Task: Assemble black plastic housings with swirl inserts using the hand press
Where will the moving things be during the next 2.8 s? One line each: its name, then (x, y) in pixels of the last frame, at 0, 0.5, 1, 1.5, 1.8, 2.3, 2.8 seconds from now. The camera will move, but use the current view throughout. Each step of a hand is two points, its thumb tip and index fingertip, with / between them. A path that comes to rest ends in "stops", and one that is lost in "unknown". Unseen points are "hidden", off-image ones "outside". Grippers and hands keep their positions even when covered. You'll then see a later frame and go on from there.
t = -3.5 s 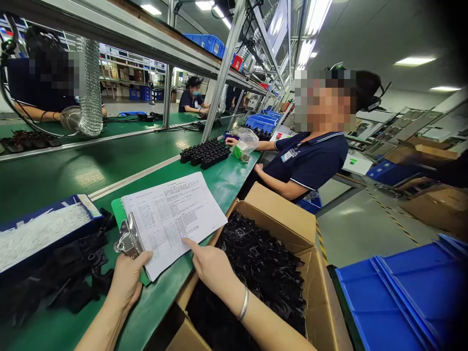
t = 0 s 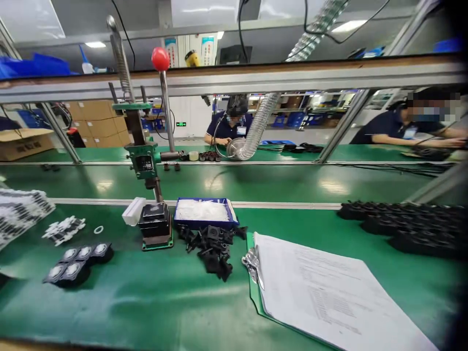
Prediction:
green clipboard with printed sheets: (325, 295) (306, 279) (319, 286) (324, 292) (323, 294) (328, 302) (296, 251)

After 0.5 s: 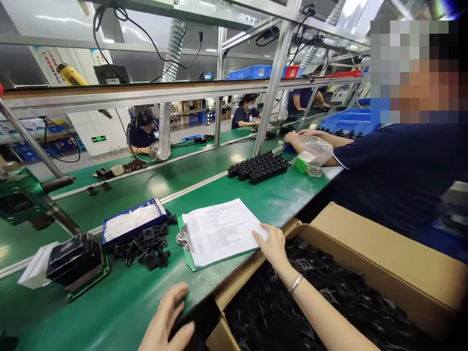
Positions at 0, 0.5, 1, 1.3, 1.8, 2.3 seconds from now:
green clipboard with printed sheets: (222, 232) (225, 231) (227, 234) (226, 235) (228, 238) (206, 217)
right hand: (253, 229)/(260, 225) (264, 237)/(265, 235) (274, 250)/(271, 243) (273, 248)/(271, 241) (275, 249)/(273, 243) (218, 245)/(210, 228)

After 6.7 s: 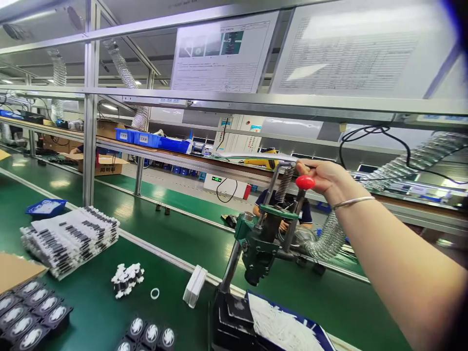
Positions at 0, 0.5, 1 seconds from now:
green clipboard with printed sheets: (256, 157) (312, 147) outside
right hand: (300, 158)/(297, 159) (415, 167)/(411, 159) unknown

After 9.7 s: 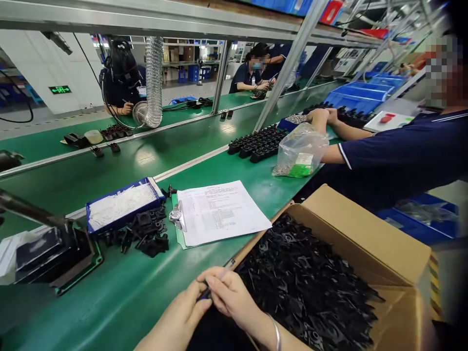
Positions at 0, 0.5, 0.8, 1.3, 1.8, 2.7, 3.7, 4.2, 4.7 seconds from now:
ballpoint pen: (218, 277) (274, 187) (222, 179) (216, 187) (214, 192) (266, 208) (243, 212) (239, 214) (249, 219)
left hand: (213, 302)/(213, 297) (237, 229)/(238, 231) (244, 237)/(239, 241) (251, 245)/(240, 243) (251, 242)/(240, 241) (241, 223)/(238, 225) (236, 220)/(239, 217) (229, 222)/(236, 222) (237, 227)/(241, 226)
right hand: (206, 273)/(197, 280) (265, 178)/(258, 184) (208, 178)/(211, 181) (202, 186)/(209, 190) (201, 190)/(207, 193) (250, 202)/(260, 216) (241, 205)/(242, 219) (236, 207)/(236, 222) (239, 214)/(240, 226)

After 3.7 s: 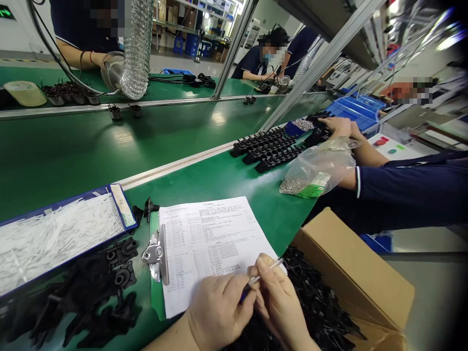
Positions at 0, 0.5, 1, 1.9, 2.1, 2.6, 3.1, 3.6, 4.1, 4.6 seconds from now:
ballpoint pen: (262, 274) (255, 277) (273, 292) (275, 308) (274, 305) (322, 276) (288, 263) (299, 266) stops
left hand: (254, 296)/(256, 285) (241, 294)/(251, 295) (255, 308)/(261, 307) (262, 318)/(263, 295) (263, 323)/(261, 290) (263, 320)/(261, 288) (265, 327)/(256, 300) (265, 331)/(257, 305) stops
right hand: (259, 259)/(254, 276) (251, 263)/(245, 280) (256, 279)/(251, 291) (252, 288)/(236, 281) (253, 287)/(233, 278) (302, 260)/(292, 262) (274, 258)/(275, 263) (274, 262)/(272, 258) stops

